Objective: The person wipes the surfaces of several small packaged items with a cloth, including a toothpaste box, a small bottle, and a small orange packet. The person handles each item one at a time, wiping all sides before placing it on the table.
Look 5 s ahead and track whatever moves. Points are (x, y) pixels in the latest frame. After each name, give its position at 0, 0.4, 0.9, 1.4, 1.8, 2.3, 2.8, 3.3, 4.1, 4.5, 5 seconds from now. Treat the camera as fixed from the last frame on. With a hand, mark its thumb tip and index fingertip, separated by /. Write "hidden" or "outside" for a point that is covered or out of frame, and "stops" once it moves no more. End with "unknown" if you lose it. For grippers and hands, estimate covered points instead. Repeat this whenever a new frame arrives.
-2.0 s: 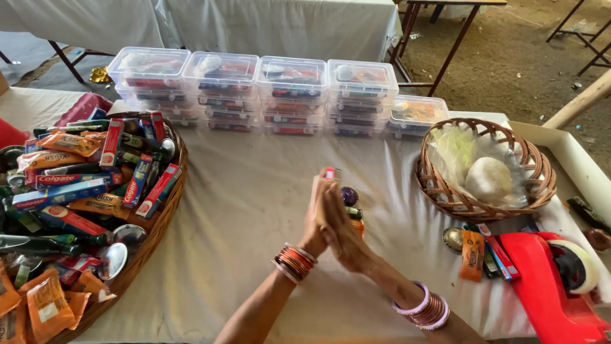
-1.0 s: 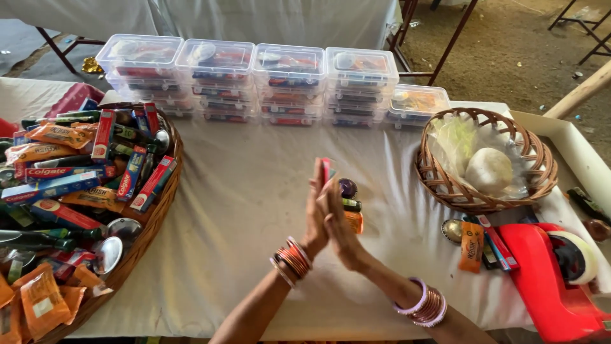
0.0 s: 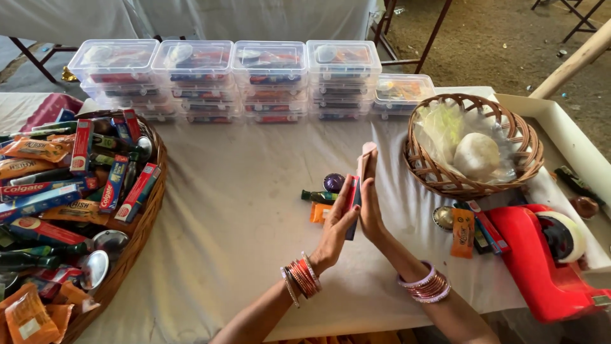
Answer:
small Colgate toothpaste box: (352, 207) (304, 176) (299, 175) (322, 187) (341, 203) (317, 190) (309, 175) (314, 174) (319, 202) (308, 181) (325, 181)
folded pale pink cloth: (366, 164) (308, 201) (305, 207) (332, 173) (349, 160) (316, 179) (301, 194) (316, 198) (325, 177) (298, 214) (316, 201)
left hand: (358, 209)/(349, 176) (299, 180)/(291, 159) (291, 174)/(291, 153) (313, 182)/(323, 167) (328, 188)/(341, 171) (292, 175)/(320, 160) (275, 169)/(298, 154) (287, 170)/(311, 157) (291, 192)/(319, 189) (289, 178)/(308, 162) (314, 187)/(324, 169)
right hand: (367, 183)/(374, 156) (317, 229)/(315, 188) (312, 233)/(313, 188) (330, 213)/(322, 180) (352, 180)/(358, 149) (320, 204)/(320, 172) (302, 230)/(301, 184) (311, 231)/(314, 182) (319, 211)/(314, 187) (298, 249)/(302, 200) (305, 233)/(311, 189)

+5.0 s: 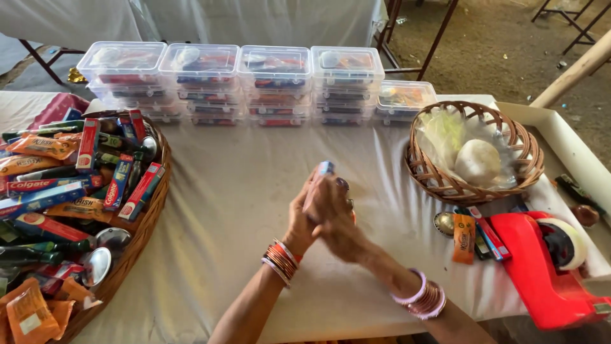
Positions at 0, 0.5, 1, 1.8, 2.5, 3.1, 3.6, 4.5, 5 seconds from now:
small Colgate toothpaste box: (325, 180) (327, 201) (338, 198) (313, 178) (317, 181) (318, 178) (309, 177) (326, 199) (325, 200)
folded pale pink cloth: (316, 198) (340, 168) (355, 161) (305, 201) (304, 204) (306, 198) (301, 207) (336, 171) (336, 170)
left hand: (314, 185)/(324, 168) (325, 188)/(335, 174) (327, 189)/(337, 169) (306, 180)/(325, 170) (298, 182)/(317, 170) (302, 183)/(323, 175) (295, 177)/(313, 171) (322, 184)/(333, 167) (309, 180)/(331, 170)
right hand: (306, 228)/(312, 186) (334, 201)/(341, 162) (348, 190)/(360, 152) (316, 236)/(311, 191) (312, 242)/(310, 192) (310, 236)/(310, 186) (304, 245)/(304, 193) (337, 200)/(344, 158) (335, 199)/(345, 155)

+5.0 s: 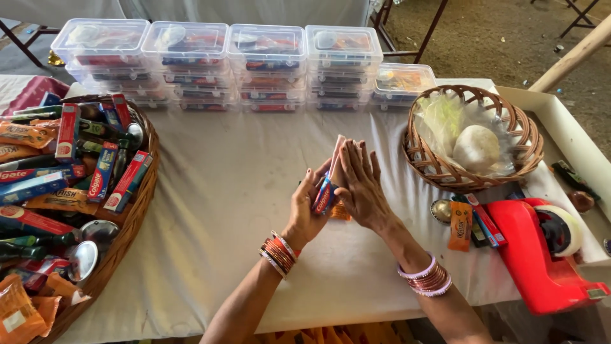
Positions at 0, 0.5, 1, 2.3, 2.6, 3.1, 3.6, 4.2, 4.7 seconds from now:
small Colgate toothpaste box: (326, 192) (322, 194) (314, 188) (326, 192) (311, 169) (310, 169) (312, 174) (315, 173) (318, 194)
folded pale pink cloth: (338, 161) (334, 163) (314, 176) (340, 160) (298, 202) (297, 205) (308, 184) (308, 190) (324, 173)
left hand: (310, 171)/(331, 161) (300, 166)/(329, 161) (287, 165)/(319, 155) (322, 181)/(334, 166) (299, 168)/(313, 156) (298, 171)/(313, 162) (305, 172)/(318, 164) (309, 175)/(320, 165) (317, 176)/(328, 166)
right hand: (336, 191)/(347, 146) (335, 193)/(341, 150) (315, 214)/(317, 167) (336, 194)/(348, 148) (303, 242)/(300, 191) (302, 245)/(298, 197) (307, 224)/(313, 174) (306, 228)/(312, 179) (325, 211)/(329, 160)

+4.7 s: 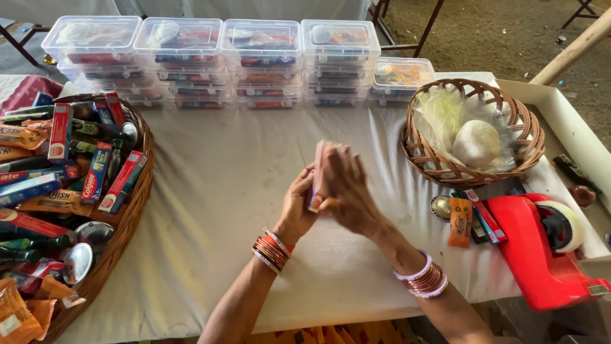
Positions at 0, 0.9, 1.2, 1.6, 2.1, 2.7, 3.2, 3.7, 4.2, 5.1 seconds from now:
small Colgate toothpaste box: (316, 189) (315, 184) (310, 170) (317, 185) (314, 182) (316, 185) (313, 187) (313, 161) (301, 163) (328, 190)
folded pale pink cloth: (322, 168) (322, 166) (310, 179) (329, 161) (326, 163) (331, 158) (325, 160) (302, 191) (300, 197) (344, 155)
left hand: (315, 171)/(326, 160) (313, 175)/(317, 155) (303, 167)/(316, 159) (311, 172)/(322, 163) (307, 171)/(316, 157) (310, 174)/(321, 160) (309, 166)/(323, 157) (300, 165)/(312, 154) (293, 166)/(294, 148) (325, 174)/(339, 164)
right hand: (323, 206)/(326, 154) (324, 205)/(327, 158) (317, 214)/(316, 166) (328, 194)/(335, 147) (328, 193)/(329, 151) (334, 188)/(339, 145) (320, 203)/(330, 152) (307, 230)/(305, 176) (299, 240)/(298, 181) (342, 187)/(352, 141)

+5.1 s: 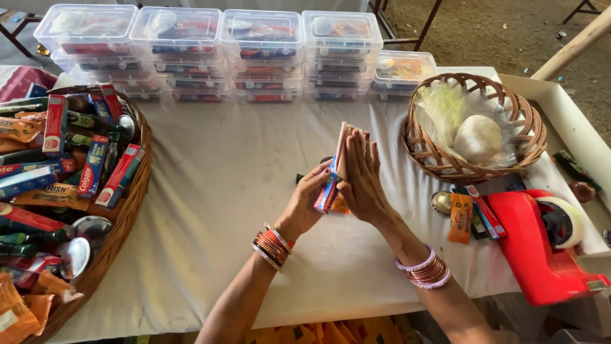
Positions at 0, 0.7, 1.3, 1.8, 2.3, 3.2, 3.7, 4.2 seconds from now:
small Colgate toothpaste box: (327, 186) (317, 180) (311, 187) (315, 188) (313, 189) (307, 160) (311, 187) (315, 188)
folded pale pink cloth: (344, 151) (331, 157) (318, 168) (335, 152) (328, 157) (303, 185) (324, 160) (332, 156)
left hand: (324, 171)/(338, 161) (315, 164)/(328, 159) (312, 165)/(327, 158) (314, 167)/(327, 163) (309, 168)/(322, 168) (298, 162)/(310, 159) (312, 167)/(323, 161) (314, 169)/(324, 157)
right hand: (341, 184)/(352, 138) (328, 198)/(334, 148) (319, 208)/(320, 160) (335, 187)/(345, 138) (329, 191)/(335, 146) (306, 225)/(307, 173) (328, 195)/(330, 150) (329, 189)/(338, 142)

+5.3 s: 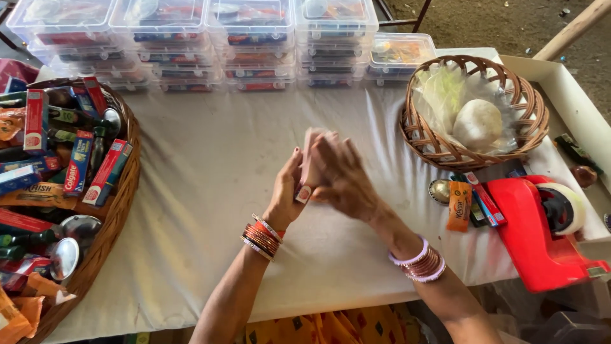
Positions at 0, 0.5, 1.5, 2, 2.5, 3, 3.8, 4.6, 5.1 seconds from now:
small Colgate toothpaste box: (306, 179) (300, 159) (307, 167) (312, 178) (311, 180) (308, 153) (313, 178) (303, 154) (312, 177)
folded pale pink cloth: (313, 157) (295, 195) (307, 166) (330, 146) (314, 160) (293, 186) (332, 148) (302, 176) (325, 152)
left hand: (292, 151)/(315, 147) (273, 147)/(304, 140) (288, 145)/(321, 145) (308, 164)/(322, 152) (306, 158)/(322, 151) (294, 151)/(310, 141) (309, 159)/(323, 149) (294, 156)/(304, 143) (314, 159)/(324, 140)
right hand: (315, 196)/(316, 147) (298, 232)/(291, 178) (310, 208)/(310, 160) (325, 181)/(335, 133) (318, 201)/(319, 150) (298, 228)/(295, 175) (323, 187)/(335, 137) (303, 218)/(305, 163) (323, 190)/(330, 143)

